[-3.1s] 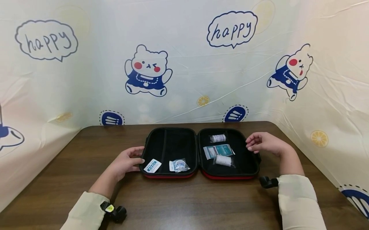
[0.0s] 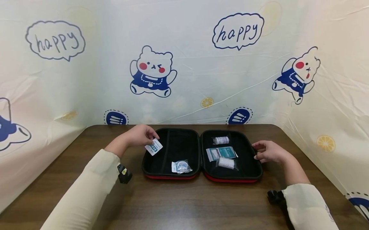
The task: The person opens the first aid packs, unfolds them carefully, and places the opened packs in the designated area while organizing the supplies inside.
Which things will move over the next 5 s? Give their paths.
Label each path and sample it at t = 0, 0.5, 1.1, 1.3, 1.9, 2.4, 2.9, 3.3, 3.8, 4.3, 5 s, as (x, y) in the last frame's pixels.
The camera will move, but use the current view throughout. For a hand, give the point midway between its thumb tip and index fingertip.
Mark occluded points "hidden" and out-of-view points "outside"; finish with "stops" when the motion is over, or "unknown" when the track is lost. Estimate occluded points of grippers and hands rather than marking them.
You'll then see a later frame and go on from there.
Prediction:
white and blue wipe packet: (154, 147) (158, 141) (161, 138) (162, 139) (167, 138) (172, 140) (175, 140) stops
left hand: (149, 141) (152, 135) (153, 133) (154, 133) (160, 134) (163, 136) (164, 136) (164, 135) (164, 134) (167, 136) (170, 141)

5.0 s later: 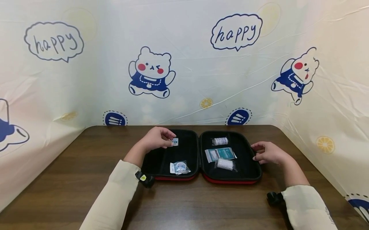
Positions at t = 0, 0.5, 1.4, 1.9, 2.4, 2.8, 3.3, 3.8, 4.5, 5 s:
tape roll in clear wrapper: (181, 167) (181, 167) (181, 167) (182, 168) (181, 166) (180, 165) (178, 160) (172, 154) (163, 146) (157, 144)
left hand: (169, 141) (169, 148) (174, 161) (176, 166) (177, 167) (176, 160) (173, 156) (166, 149) (154, 141) (148, 140)

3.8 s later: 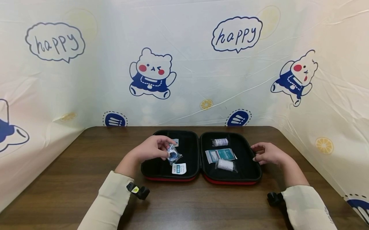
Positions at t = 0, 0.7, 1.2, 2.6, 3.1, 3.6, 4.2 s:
tape roll in clear wrapper: (172, 155) (163, 146) (157, 145) (159, 150) (165, 151) (167, 152) (171, 153)
left hand: (167, 150) (155, 142) (149, 141) (150, 146) (155, 147) (157, 150) (159, 152)

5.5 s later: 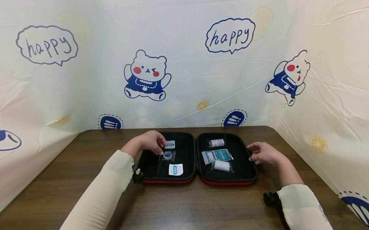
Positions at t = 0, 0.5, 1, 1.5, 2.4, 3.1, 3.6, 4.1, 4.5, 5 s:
white and blue wipe packet: (176, 170) (176, 170) (176, 169) (175, 171) (173, 172) (171, 169) (169, 164) (165, 160) (159, 160) (150, 161)
left hand: (159, 150) (171, 157) (173, 167) (172, 170) (170, 171) (169, 164) (166, 157) (159, 153) (153, 153) (144, 156)

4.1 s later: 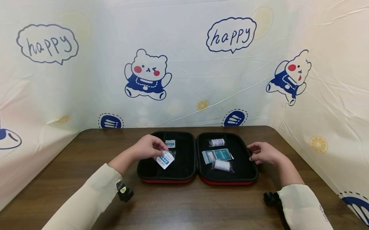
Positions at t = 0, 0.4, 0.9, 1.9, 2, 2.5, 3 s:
white and blue wipe packet: (165, 159) (160, 159) (151, 161) (152, 165) (153, 166) (161, 167) (168, 167)
left hand: (160, 153) (153, 152) (144, 155) (144, 161) (145, 161) (151, 163) (156, 162)

